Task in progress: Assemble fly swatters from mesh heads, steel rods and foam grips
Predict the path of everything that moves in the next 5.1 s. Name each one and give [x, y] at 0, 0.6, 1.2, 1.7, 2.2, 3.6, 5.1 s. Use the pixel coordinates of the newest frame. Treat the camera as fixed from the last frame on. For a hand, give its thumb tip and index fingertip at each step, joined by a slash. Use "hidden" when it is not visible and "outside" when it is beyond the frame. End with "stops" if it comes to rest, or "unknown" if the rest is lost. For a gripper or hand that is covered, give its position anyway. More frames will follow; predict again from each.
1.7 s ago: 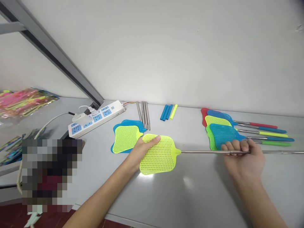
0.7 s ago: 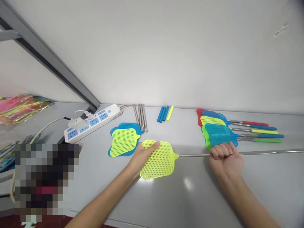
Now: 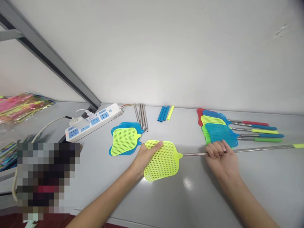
neon yellow telescopic fly swatter: [168, 159] [167, 157] [167, 159] [170, 163] [172, 162] [168, 161] [160, 154]
left hand: [163, 143]/[165, 147] [161, 142]/[163, 145] [162, 143]/[163, 148] [164, 146]/[166, 151] [165, 146]/[167, 150] [162, 144]/[164, 148] [156, 138]/[156, 141]
right hand: [222, 141]/[226, 152] [222, 138]/[225, 145] [229, 141]/[232, 152] [217, 144]/[221, 156] [213, 144]/[220, 153] [221, 144]/[225, 156] [230, 141]/[236, 151]

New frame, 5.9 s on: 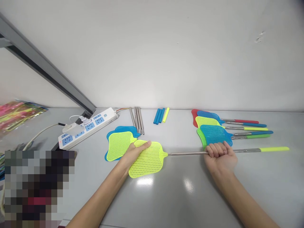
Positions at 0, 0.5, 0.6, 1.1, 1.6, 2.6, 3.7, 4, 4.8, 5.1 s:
neon yellow telescopic fly swatter: [153, 158] [159, 161] [161, 161] [158, 158] [156, 158] [163, 165] [169, 160] [176, 162] [171, 158] [171, 157]
left hand: [151, 143]/[152, 148] [156, 145]/[156, 151] [157, 146]/[158, 151] [152, 141]/[155, 145] [152, 141]/[153, 147] [159, 148]/[161, 153] [161, 148]/[166, 151] [167, 154]/[174, 155] [163, 151]/[170, 150] [163, 150]/[170, 150]
right hand: [222, 143]/[225, 155] [215, 146]/[218, 157] [217, 144]/[221, 156] [214, 138]/[220, 146] [217, 141]/[224, 152] [208, 148]/[212, 162] [210, 145]/[217, 154] [218, 142]/[225, 153] [211, 143]/[217, 154] [210, 142]/[216, 151]

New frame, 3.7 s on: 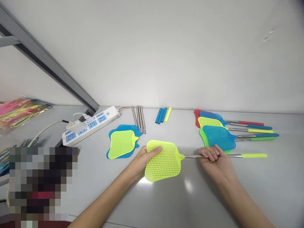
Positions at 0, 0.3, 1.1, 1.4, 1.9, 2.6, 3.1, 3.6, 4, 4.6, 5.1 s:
neon yellow telescopic fly swatter: [170, 160] [177, 162] [173, 158] [173, 157] [158, 150] [155, 147] [153, 146] [160, 155] stops
left hand: [162, 148]/[168, 150] [168, 154]/[175, 155] [165, 151]/[171, 150] [164, 150]/[171, 150] [152, 143]/[157, 148] [148, 141]/[154, 144] [147, 139]/[152, 143] [155, 148]/[157, 142] [156, 147]/[159, 144] [158, 148]/[160, 145] [158, 149]/[162, 146]
right hand: [212, 146]/[219, 155] [221, 143]/[227, 155] [214, 145]/[219, 156] [212, 143]/[218, 152] [208, 145]/[214, 151] [208, 145]/[215, 152] [215, 145]/[220, 151] [221, 145]/[227, 155] [223, 146]/[228, 157] [226, 146]/[230, 158] [226, 145]/[230, 157]

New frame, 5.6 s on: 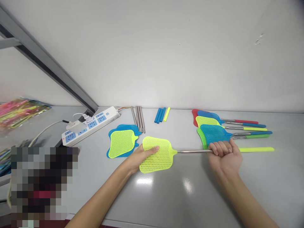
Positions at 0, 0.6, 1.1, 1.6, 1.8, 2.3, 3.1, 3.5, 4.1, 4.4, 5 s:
neon yellow telescopic fly swatter: [163, 154] [167, 154] [156, 141] [155, 139] [157, 144] [153, 154] [153, 156] [150, 147] [153, 147] [172, 147] [170, 137]
left hand: [159, 148]/[163, 145] [161, 147]/[165, 146] [148, 136]/[152, 135] [143, 134]/[141, 128] [152, 140]/[153, 132] [183, 152]/[184, 156] [192, 152]/[185, 157] [187, 148]/[178, 151] [187, 152]/[179, 153] [177, 139]/[175, 129] [167, 126]/[164, 125]
right hand: [229, 141]/[231, 153] [229, 138]/[234, 149] [224, 134]/[222, 133] [229, 130]/[225, 132] [231, 130]/[232, 134] [224, 136]/[229, 146] [210, 139]/[216, 148] [206, 140]/[211, 145] [214, 137]/[219, 141] [222, 139]/[229, 141] [220, 141]/[226, 143]

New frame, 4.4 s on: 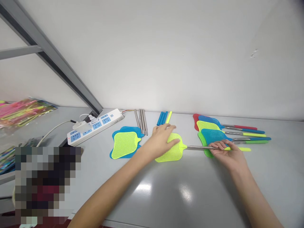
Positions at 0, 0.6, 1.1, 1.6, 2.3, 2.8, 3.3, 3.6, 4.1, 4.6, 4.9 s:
neon yellow telescopic fly swatter: [174, 149] [172, 139] [169, 139] [164, 148] [168, 157] [170, 161] [170, 157] [170, 156] [171, 158] [171, 161] [172, 162]
left hand: [180, 141]/[178, 132] [170, 129]/[167, 128] [165, 126]/[161, 122] [159, 138]/[160, 138] [164, 146]/[166, 148] [166, 149]/[168, 151] [165, 147]/[169, 147] [165, 146]/[168, 147] [167, 148]/[169, 148] [166, 151]/[169, 150] [167, 151]/[170, 151]
right hand: [223, 143]/[229, 145] [221, 145]/[226, 147] [217, 144]/[222, 149] [214, 142]/[218, 149] [222, 143]/[225, 157] [213, 145]/[217, 158] [210, 139]/[214, 147] [207, 140]/[211, 147] [210, 139]/[212, 152] [208, 142]/[210, 155] [204, 145]/[207, 158]

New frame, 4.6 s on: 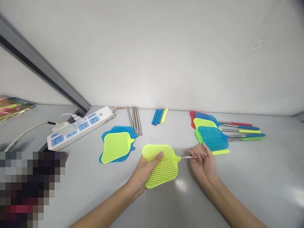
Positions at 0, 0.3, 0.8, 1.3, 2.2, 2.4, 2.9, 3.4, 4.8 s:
right hand: [206, 142]/[207, 155] [202, 145]/[205, 158] [200, 147]/[201, 162] [201, 145]/[203, 159] [199, 144]/[202, 156] [199, 144]/[202, 155] [196, 145]/[201, 155] stops

